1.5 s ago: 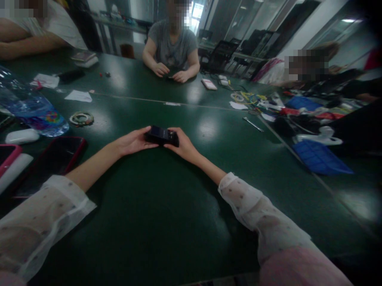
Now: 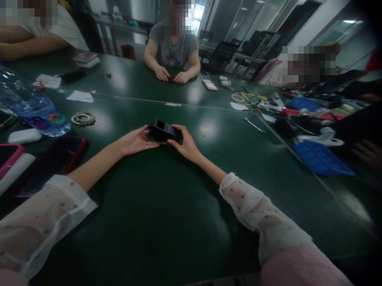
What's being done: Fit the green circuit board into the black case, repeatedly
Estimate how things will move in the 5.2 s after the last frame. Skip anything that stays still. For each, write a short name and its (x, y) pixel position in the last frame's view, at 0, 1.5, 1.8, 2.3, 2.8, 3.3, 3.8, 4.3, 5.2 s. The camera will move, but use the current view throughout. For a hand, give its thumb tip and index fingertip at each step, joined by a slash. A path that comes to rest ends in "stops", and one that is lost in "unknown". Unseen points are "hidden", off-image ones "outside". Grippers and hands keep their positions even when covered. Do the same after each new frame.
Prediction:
black plastic case: (166, 131) (177, 128) (177, 128) (177, 128) (177, 128) (177, 128) (182, 120) (171, 126) (166, 131)
left hand: (149, 126)/(158, 128) (152, 136)/(160, 132) (152, 136)/(160, 131) (152, 136)/(160, 130) (152, 136)/(161, 131) (152, 136)/(160, 131) (151, 132)/(159, 132) (150, 129)/(159, 130) (148, 127)/(157, 127)
right hand: (168, 141)/(172, 127) (180, 135)/(183, 123) (179, 133)/(185, 121) (179, 136)/(184, 120) (180, 136)/(183, 123) (180, 136)/(183, 123) (182, 128)/(190, 118) (174, 135)/(179, 119) (170, 140)/(173, 123)

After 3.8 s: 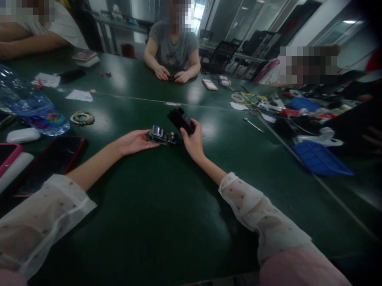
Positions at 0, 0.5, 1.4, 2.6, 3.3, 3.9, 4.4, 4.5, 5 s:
black plastic case: (181, 120) (171, 125) (165, 131) (163, 135) stops
right hand: (182, 128)/(190, 118) (174, 134)/(178, 119) (170, 140)/(173, 123) (165, 145)/(168, 129) stops

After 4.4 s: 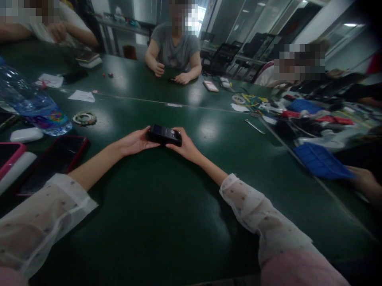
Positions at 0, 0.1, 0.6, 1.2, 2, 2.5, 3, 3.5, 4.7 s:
black plastic case: (165, 135) (165, 135) (165, 135) (165, 136) (166, 133) (170, 129) (182, 121) (184, 126) (182, 129)
left hand: (150, 127)/(159, 127) (151, 127)/(159, 128) (151, 128)/(159, 129) (152, 129)/(160, 130) (150, 129)/(159, 129) (153, 137)/(162, 130) stops
right hand: (167, 146)/(171, 131) (167, 146)/(171, 132) (166, 146)/(169, 131) (167, 146)/(169, 132) (168, 143)/(171, 130) (172, 138)/(176, 126) (181, 129)/(191, 119) (183, 131)/(191, 123) (192, 125)/(192, 124)

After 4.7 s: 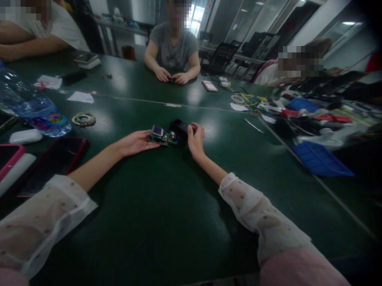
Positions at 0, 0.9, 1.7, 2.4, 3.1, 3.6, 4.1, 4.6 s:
black plastic case: (181, 130) (182, 129) (181, 122) (169, 129) (163, 137) stops
left hand: (152, 136)/(160, 132) (153, 136)/(160, 132) (153, 136)/(161, 132) (153, 135)/(161, 132) (151, 128)/(158, 130) stops
right hand: (191, 125)/(191, 123) (183, 135)/(189, 124) (180, 129)/(188, 121) (172, 138)/(175, 124) (165, 146)/(167, 132) stops

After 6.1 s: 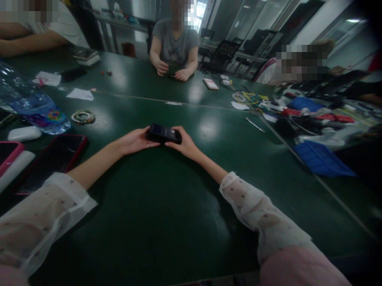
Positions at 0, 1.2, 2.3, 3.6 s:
black plastic case: (165, 133) (166, 133) (178, 121) (178, 128)
left hand: (151, 127)/(159, 127) (150, 126)/(158, 127) (152, 136)/(160, 130) (153, 135)/(161, 131)
right hand: (166, 145)/(170, 131) (166, 143)/(171, 130) (179, 128)/(184, 123) (178, 132)/(184, 121)

